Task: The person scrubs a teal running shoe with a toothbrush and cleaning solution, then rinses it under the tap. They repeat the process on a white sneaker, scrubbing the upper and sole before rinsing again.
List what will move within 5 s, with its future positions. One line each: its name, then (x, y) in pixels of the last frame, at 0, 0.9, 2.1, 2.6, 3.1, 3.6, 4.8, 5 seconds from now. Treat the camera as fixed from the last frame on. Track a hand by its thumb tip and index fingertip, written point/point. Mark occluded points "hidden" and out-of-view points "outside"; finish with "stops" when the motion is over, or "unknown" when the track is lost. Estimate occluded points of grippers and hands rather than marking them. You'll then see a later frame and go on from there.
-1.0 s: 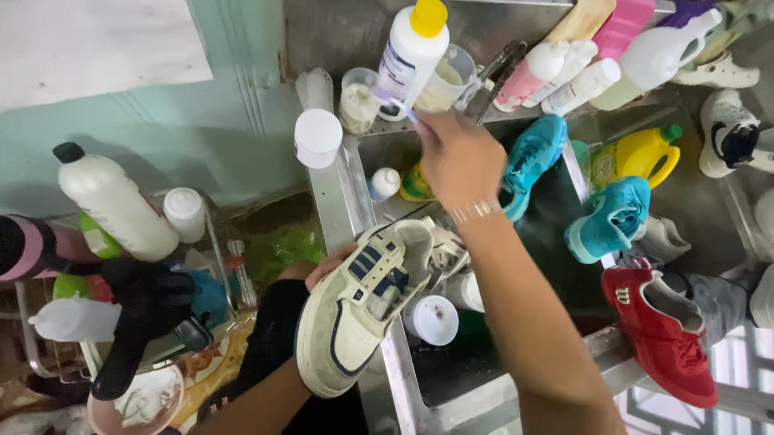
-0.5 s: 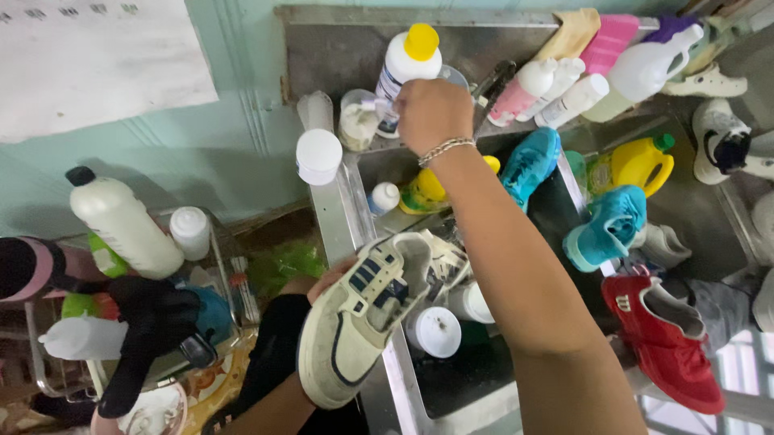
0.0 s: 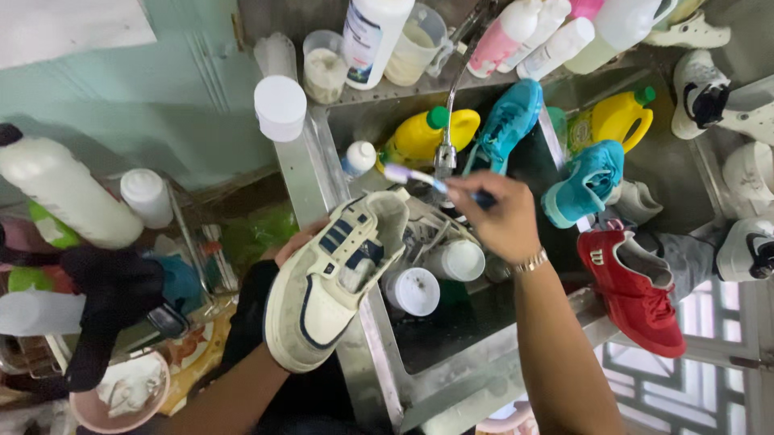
blue and white toothbrush: (435, 184) (425, 233) (355, 64) (436, 182) (414, 208) (434, 216) (427, 265) (478, 274)
left hand: (320, 244)/(334, 225) (334, 251)/(340, 226) (334, 253)/(318, 230) (356, 268)/(311, 235) (362, 278)/(313, 237) (347, 259)/(338, 228) (329, 249)/(339, 226) (336, 263)/(337, 232)
right hand: (446, 195)/(447, 185) (437, 247)/(425, 235) (366, 65)/(375, 69) (450, 190)/(451, 183) (434, 214)/(422, 209) (454, 227)/(450, 228) (443, 279)/(448, 276) (482, 292)/(479, 288)

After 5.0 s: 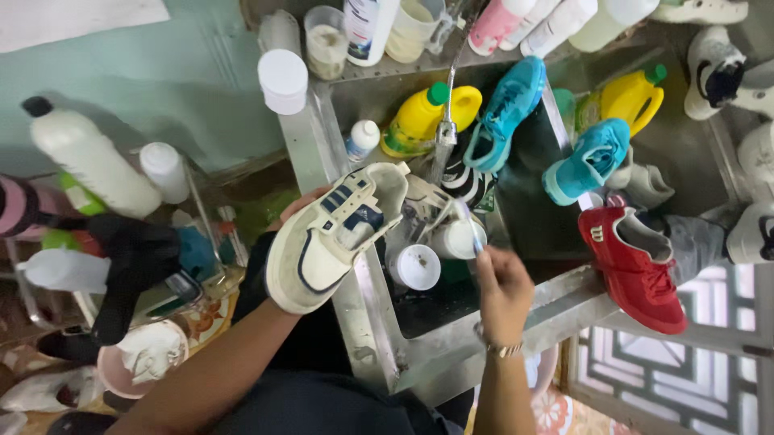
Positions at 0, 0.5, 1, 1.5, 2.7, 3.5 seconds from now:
white sneaker with navy stripes: (335, 234) (321, 230) (349, 258) (363, 269) (385, 300) (394, 284)
blue and white toothbrush: (475, 238) (472, 301) (479, 301) (480, 305) (486, 301) (488, 297)
left hand: (335, 219)/(337, 193) (361, 244)/(351, 215) (363, 280)/(355, 254) (394, 303)/(383, 266) (357, 267)/(415, 293) (370, 270)/(403, 276)
right hand: (479, 255)/(477, 252) (475, 323)/(478, 312) (481, 319)/(482, 312) (482, 322)/(483, 313) (486, 319)/(491, 312) (487, 316)/(492, 309)

